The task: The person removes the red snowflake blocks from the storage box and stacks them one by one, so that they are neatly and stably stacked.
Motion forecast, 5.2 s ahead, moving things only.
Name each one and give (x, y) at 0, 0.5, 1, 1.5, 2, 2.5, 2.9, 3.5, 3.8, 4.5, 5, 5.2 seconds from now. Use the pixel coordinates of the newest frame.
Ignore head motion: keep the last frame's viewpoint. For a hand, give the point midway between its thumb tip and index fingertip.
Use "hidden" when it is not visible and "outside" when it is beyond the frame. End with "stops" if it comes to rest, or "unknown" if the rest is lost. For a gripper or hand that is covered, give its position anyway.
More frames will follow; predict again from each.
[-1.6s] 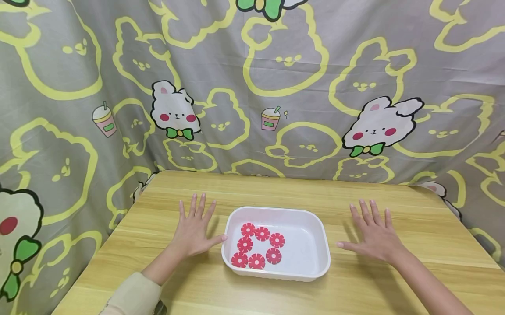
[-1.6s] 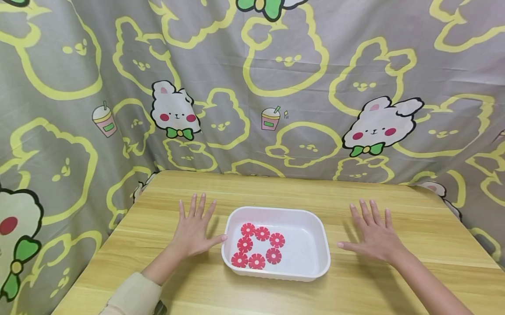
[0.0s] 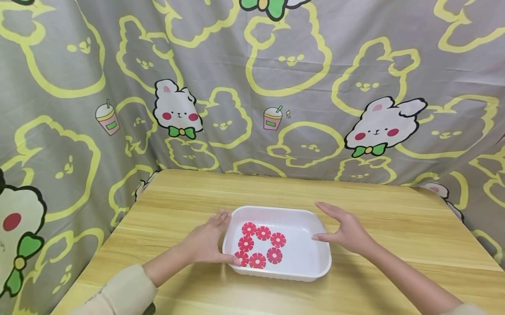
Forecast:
red snowflake block: (279, 240) (279, 240) (279, 240) (279, 240) (278, 238) (279, 239) (282, 236) (289, 228) (292, 226) (312, 223) (331, 227) (338, 230)
right hand: (316, 223) (294, 228) (283, 232) (282, 240) (283, 242) (282, 242) (285, 239) (293, 231) (297, 229) (319, 227) (337, 233) (345, 236)

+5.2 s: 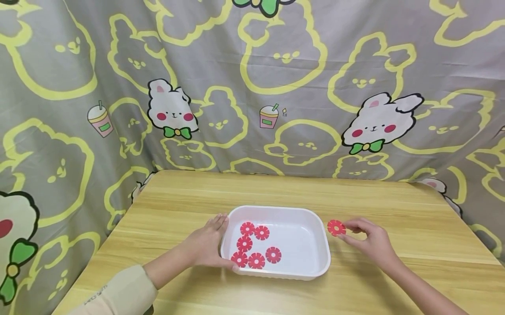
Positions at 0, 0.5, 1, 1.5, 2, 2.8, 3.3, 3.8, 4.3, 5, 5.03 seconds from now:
red snowflake block: (336, 228) (347, 236) (348, 247) stops
right hand: (344, 234) (356, 243) (356, 253) (354, 256) (354, 257) (350, 231) (333, 226) (311, 229) (290, 229) (266, 231) (266, 231)

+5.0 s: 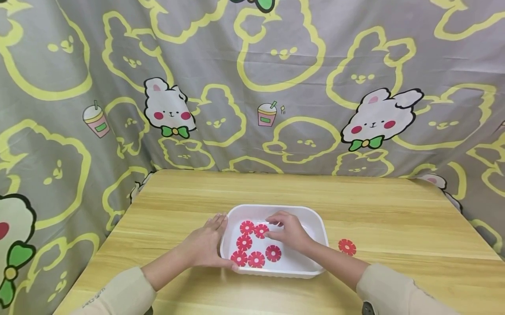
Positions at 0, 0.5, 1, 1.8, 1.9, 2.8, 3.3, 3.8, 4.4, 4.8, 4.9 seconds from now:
red snowflake block: (261, 231) (261, 231) (261, 231) (262, 234) (264, 234) (273, 237) (282, 237) (289, 237) (297, 237) (304, 237) (306, 238)
right hand: (266, 230) (267, 236) (266, 236) (267, 238) (268, 239) (278, 238) (286, 237) (294, 236) (303, 236) (310, 238) (312, 239)

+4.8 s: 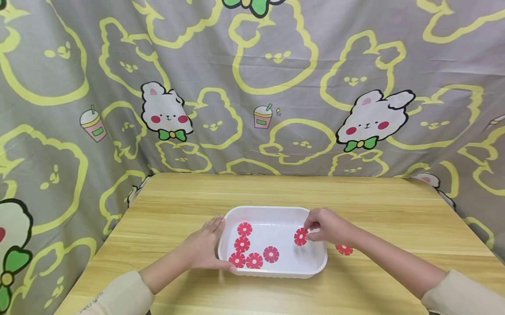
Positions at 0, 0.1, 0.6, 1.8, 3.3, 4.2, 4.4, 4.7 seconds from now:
red snowflake block: (301, 236) (302, 237) (315, 237) (342, 240) (343, 245) stops
right hand: (307, 237) (308, 239) (320, 241) (354, 243) (353, 250) stops

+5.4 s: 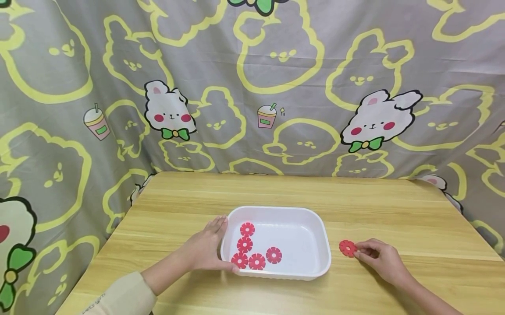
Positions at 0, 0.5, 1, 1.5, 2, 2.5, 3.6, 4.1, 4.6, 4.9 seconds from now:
red snowflake block: (273, 255) (273, 255) (273, 255) (273, 255) (273, 255) (273, 255) (274, 254) (278, 253) (289, 252) (296, 250)
right hand: (357, 254) (361, 244) (344, 232) (326, 228) (303, 235) (284, 246) (277, 257) (281, 255) (293, 254) (300, 252)

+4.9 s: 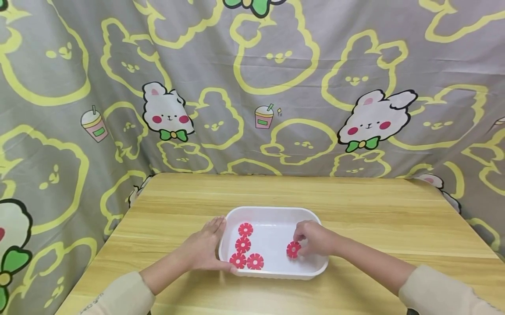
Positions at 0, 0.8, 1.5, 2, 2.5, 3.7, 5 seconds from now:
red snowflake block: (294, 249) (306, 241) (328, 238) (343, 240) (346, 245) stops
right hand: (298, 251) (310, 245) (333, 242) (349, 244) (353, 248) (354, 249) (354, 242)

